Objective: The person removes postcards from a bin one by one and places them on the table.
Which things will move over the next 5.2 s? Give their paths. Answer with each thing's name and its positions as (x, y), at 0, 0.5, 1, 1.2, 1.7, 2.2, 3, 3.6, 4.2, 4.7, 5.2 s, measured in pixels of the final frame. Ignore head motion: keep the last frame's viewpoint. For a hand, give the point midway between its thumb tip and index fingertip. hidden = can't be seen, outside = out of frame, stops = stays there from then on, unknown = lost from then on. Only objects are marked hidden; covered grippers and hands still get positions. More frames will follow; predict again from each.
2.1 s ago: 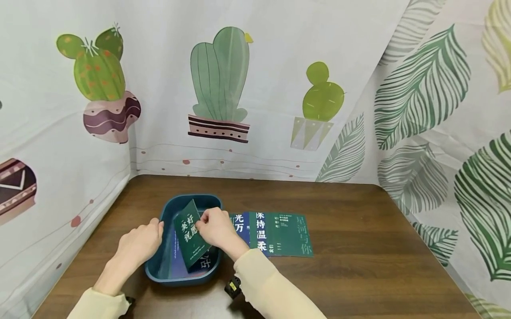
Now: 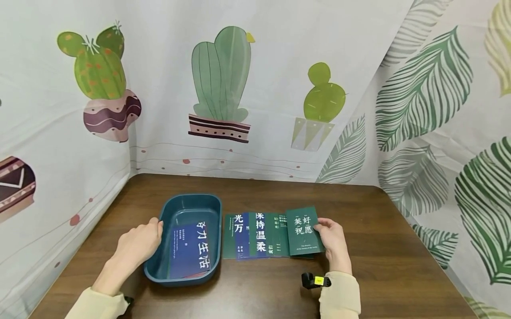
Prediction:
blue postcard (努力生活): (191, 249) (191, 249) (191, 249) (191, 249) (191, 249) (191, 249) (191, 249) (186, 252) (181, 250) (177, 244) (185, 227)
right hand: (309, 222) (308, 224) (309, 229) (308, 229) (308, 223) (283, 206) (205, 221) (191, 220) (190, 227) (184, 231) (189, 225)

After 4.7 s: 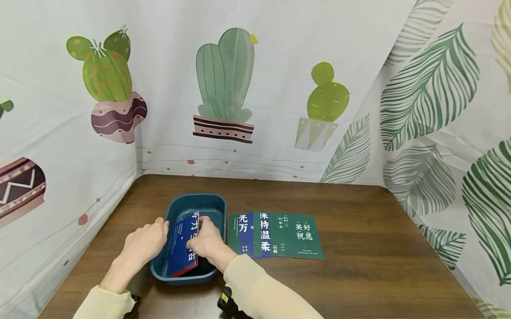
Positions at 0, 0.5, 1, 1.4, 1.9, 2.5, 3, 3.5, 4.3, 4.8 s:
blue postcard (努力生活): (183, 243) (189, 226) (194, 225) (221, 215) (275, 209) (310, 222) (313, 232) (312, 235) stops
green postcard with three lines of text: hidden (185, 258) (192, 250) stops
right hand: (189, 230) (194, 225) (199, 221) (228, 210) (280, 206) (315, 218) (320, 225) (317, 229) (316, 233) (316, 217)

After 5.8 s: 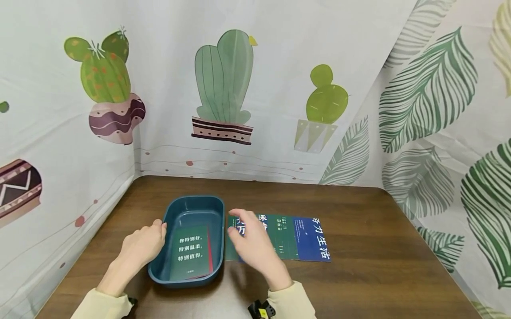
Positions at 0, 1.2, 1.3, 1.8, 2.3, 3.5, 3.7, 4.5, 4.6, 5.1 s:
green postcard with three lines of text: (190, 253) (187, 254) (187, 253) (183, 253) (181, 250) (200, 234) (212, 233) (285, 210) (290, 210) (319, 220)
right hand: (225, 218) (184, 231) (185, 228) (198, 221) (190, 224) (201, 217) (212, 214) (287, 196) (292, 197) (321, 206)

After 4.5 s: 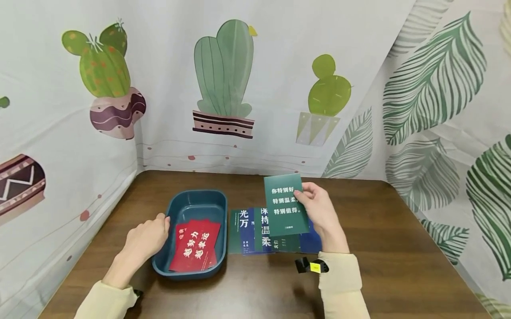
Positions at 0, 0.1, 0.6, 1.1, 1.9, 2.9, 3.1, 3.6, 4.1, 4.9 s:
green postcard with three lines of text: (287, 204) (291, 204) (321, 214) (325, 227) (323, 230) stops
right hand: (288, 190) (294, 191) (323, 200) (326, 213) (325, 219) (324, 222) (324, 222) (324, 217) (305, 204) (254, 205)

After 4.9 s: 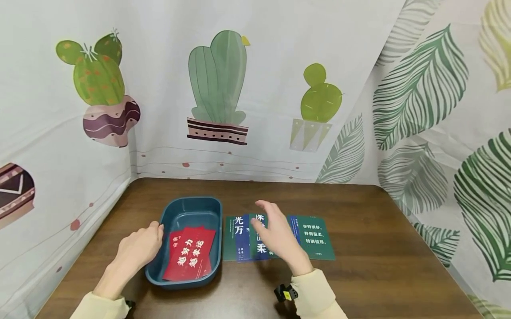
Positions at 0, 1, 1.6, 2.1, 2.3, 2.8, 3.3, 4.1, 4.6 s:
red postcard with large characters (越努力越幸运): (190, 253) (188, 253) (181, 248) (179, 245) (180, 242) (183, 233) (187, 222) (239, 201) (282, 204)
red postcard with small Chinese and English text: (175, 242) (175, 242) (165, 266) (174, 266) (178, 265) (189, 265) (190, 253) stops
right hand: (249, 210) (196, 222) (187, 231) (184, 233) (185, 231) (188, 223) (194, 216) (246, 202) (288, 202)

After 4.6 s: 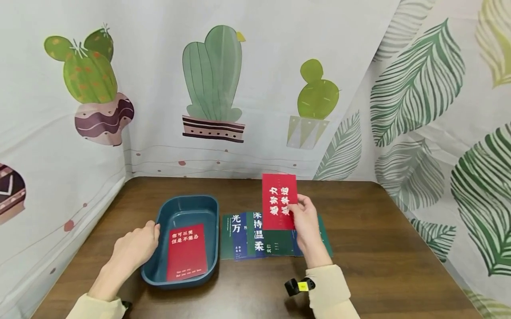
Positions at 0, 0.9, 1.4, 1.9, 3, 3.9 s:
red postcard with large characters (越努力越幸运): (279, 202) (322, 231) (319, 235) stops
right hand: (285, 200) (328, 226) (326, 230) (325, 232) (315, 220) (250, 209)

